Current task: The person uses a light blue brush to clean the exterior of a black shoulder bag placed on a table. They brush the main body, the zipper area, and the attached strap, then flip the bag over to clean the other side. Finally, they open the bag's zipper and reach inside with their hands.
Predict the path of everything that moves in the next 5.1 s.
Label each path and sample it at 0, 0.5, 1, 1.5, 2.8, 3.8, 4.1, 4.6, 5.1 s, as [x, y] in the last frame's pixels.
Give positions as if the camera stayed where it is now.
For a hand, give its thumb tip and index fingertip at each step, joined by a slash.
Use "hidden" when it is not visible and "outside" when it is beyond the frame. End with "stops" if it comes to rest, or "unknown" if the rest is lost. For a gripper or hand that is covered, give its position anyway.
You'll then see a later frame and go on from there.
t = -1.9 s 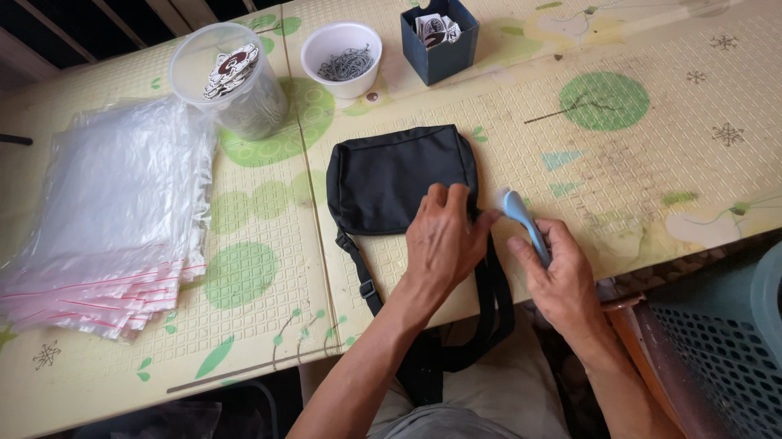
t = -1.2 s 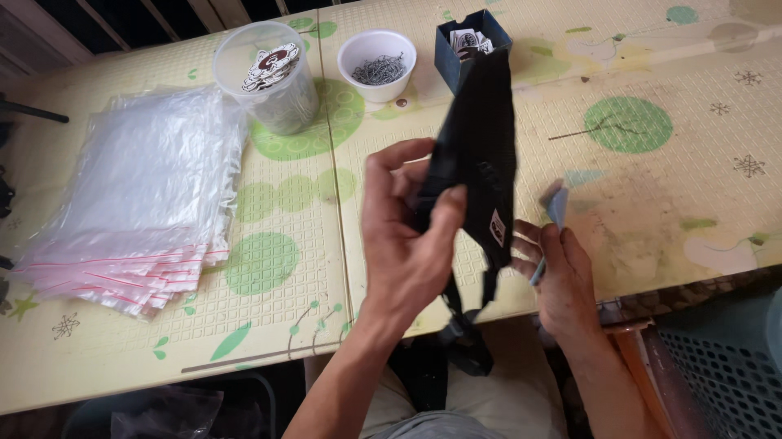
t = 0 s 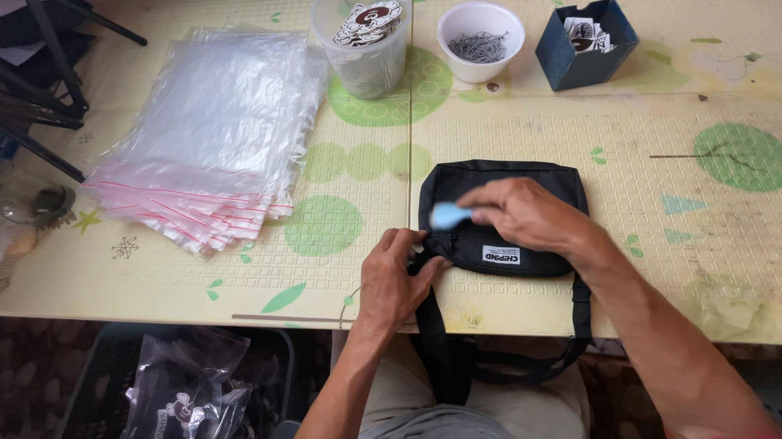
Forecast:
light blue brush: [468, 215] [461, 223] [629, 218] [491, 178] [543, 176] [472, 247] [603, 259] [481, 249] [657, 287]
left hand: [442, 259]/[424, 236] [444, 260]/[426, 236] [447, 262]/[428, 244] [455, 259]/[433, 228] [464, 262]/[432, 229] [461, 265]/[431, 227] [463, 264]/[431, 225] [452, 264]/[426, 229] [460, 264]/[451, 252]
right hand: [474, 218]/[459, 211] [468, 223]/[448, 216] [663, 226]/[644, 239] [503, 183]/[485, 169] [552, 184]/[534, 172] [479, 248]/[462, 243] [623, 268]/[596, 249] [492, 257]/[473, 240] [672, 310]/[662, 267]

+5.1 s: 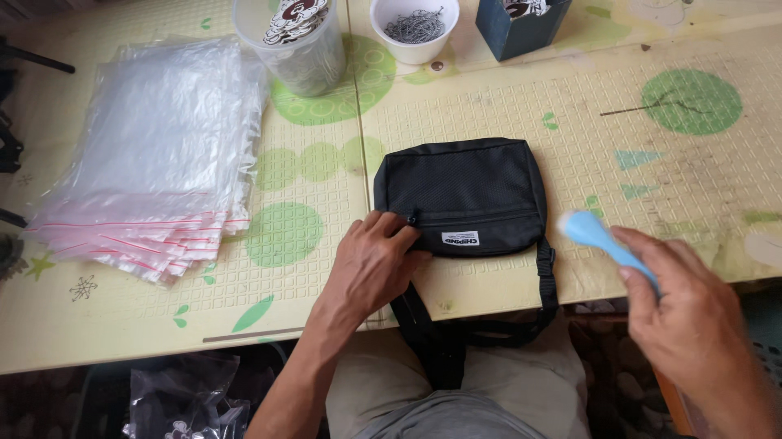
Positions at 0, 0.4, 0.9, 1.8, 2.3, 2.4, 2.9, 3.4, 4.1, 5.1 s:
black shoulder bag: [461, 198] [462, 198] [465, 206] [452, 179] [452, 179] [454, 178] [456, 180] [453, 179] [461, 181] [447, 185]
light blue brush: [613, 249] [438, 266] [534, 267] [444, 241] [549, 231] [538, 231] [581, 216] [611, 267] [589, 244] [420, 267]
left hand: [423, 254]/[412, 243] [403, 230]/[408, 237] [409, 228]/[408, 234] [413, 244]/[386, 215] [462, 249]/[458, 196] [491, 242]/[511, 185] [523, 211]/[550, 194] [522, 212]/[546, 192] [531, 191]/[544, 182] [380, 267]/[387, 239]
right hand: [629, 270]/[615, 228] [449, 282]/[434, 260] [562, 293]/[533, 271] [469, 265]/[443, 235] [568, 261]/[549, 224] [562, 258]/[537, 229] [602, 236]/[577, 213] [645, 285]/[605, 263] [599, 265]/[590, 233] [451, 285]/[414, 263]

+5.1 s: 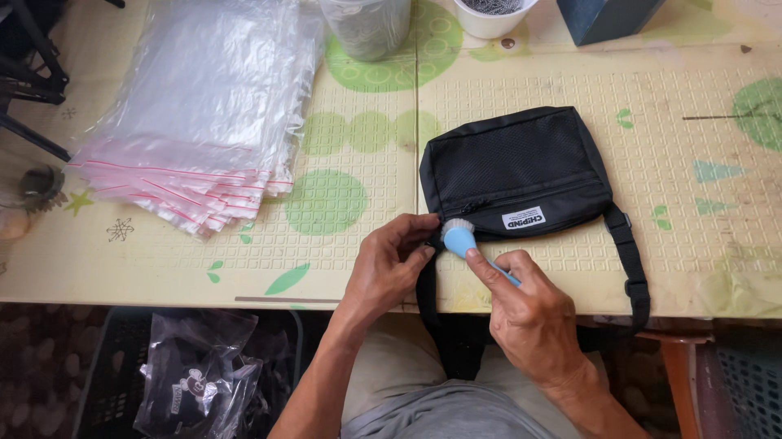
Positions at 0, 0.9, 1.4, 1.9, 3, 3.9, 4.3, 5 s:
black shoulder bag: [516, 173] [513, 174] [520, 172] [524, 170] [527, 159] [523, 160] stops
light blue brush: [478, 256] [468, 265] [489, 249] [509, 249] [687, 155] [696, 168] stops
left hand: [429, 250]/[440, 222] [424, 253]/[436, 224] [447, 244]/[455, 222] [476, 239]/[462, 228] [459, 213]/[478, 201] [477, 193]/[477, 192] [471, 194]/[462, 203] [539, 211]/[529, 205]
right hand: [502, 279]/[469, 251] [484, 282]/[459, 255] [515, 271]/[496, 242] [540, 278]/[523, 244] [629, 181]/[643, 155] [452, 230]/[472, 224] [475, 228]/[484, 229] [598, 246]/[616, 228]

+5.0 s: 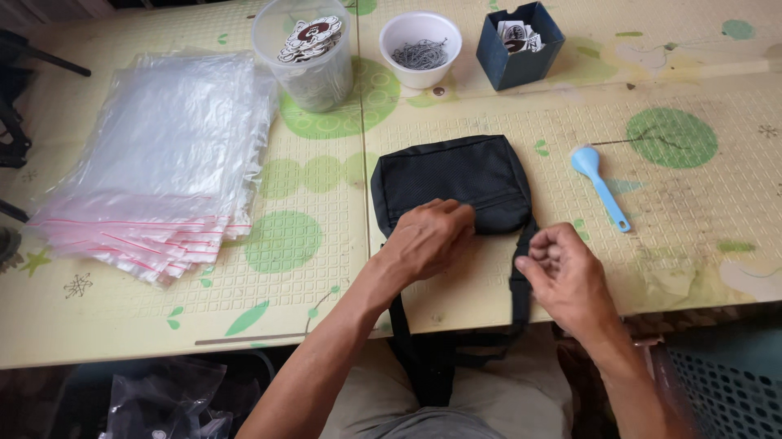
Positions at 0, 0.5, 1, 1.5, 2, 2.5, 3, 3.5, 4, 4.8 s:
left hand: [472, 234]/[463, 230] [469, 221]/[462, 219] [465, 210]/[458, 208] [475, 248]/[471, 216] [464, 222]/[458, 199] [466, 222]/[456, 196] [477, 216]/[460, 197] [472, 216]/[458, 201] [466, 206]/[468, 214] [472, 216]/[460, 208]
right hand: [526, 261]/[538, 243] [521, 226]/[528, 211] [482, 233]/[492, 225] [510, 211]/[513, 191] [489, 231]/[494, 179] [496, 222]/[506, 183] [511, 212]/[508, 185] [504, 221]/[507, 183] [514, 216]/[510, 181] [500, 226]/[510, 185]

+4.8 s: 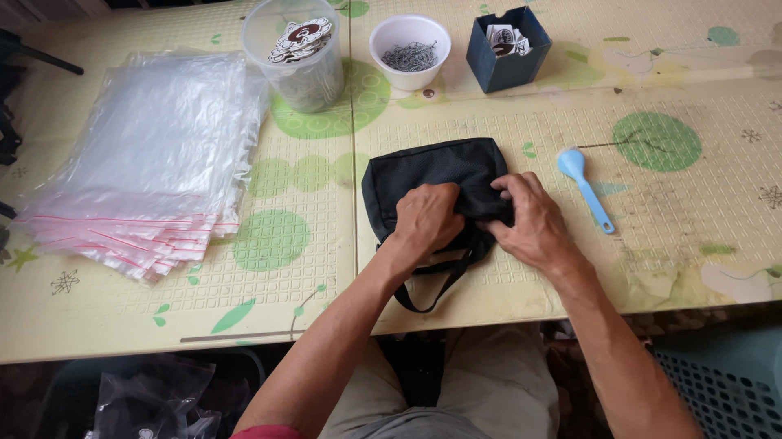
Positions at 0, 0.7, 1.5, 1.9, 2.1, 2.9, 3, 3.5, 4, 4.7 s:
left hand: [456, 216]/[446, 208] [463, 215]/[446, 211] [459, 215]/[449, 209] [468, 228]/[448, 213] [468, 229]/[448, 213] [442, 228]/[433, 215] [419, 234]/[417, 222] [397, 254]/[399, 247] [400, 245]/[400, 242] [398, 242]/[396, 237]
right hand: [484, 226]/[494, 186] [484, 231]/[498, 190] [490, 215]/[502, 190] [489, 217]/[502, 192] [504, 224]/[500, 192] [492, 227]/[496, 208] [458, 239]/[453, 232] [413, 256]/[415, 255] [409, 245]/[419, 247] [410, 245]/[420, 246]

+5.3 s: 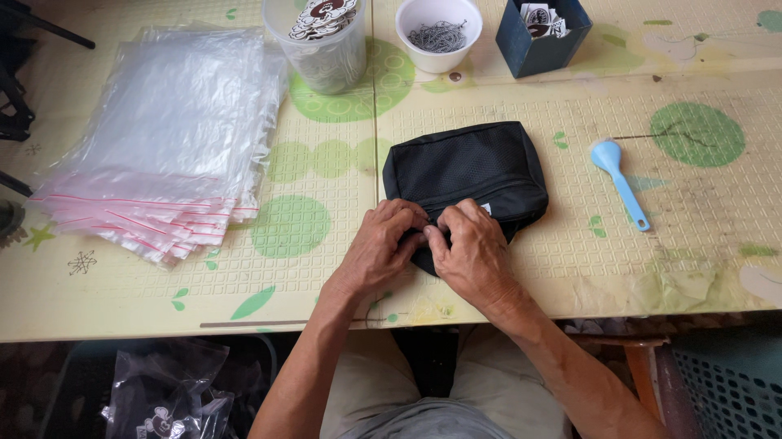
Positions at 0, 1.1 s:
left hand: [428, 235]/[425, 230] [477, 244]/[481, 222]
right hand: [426, 229]/[443, 232] [513, 225]/[520, 194]

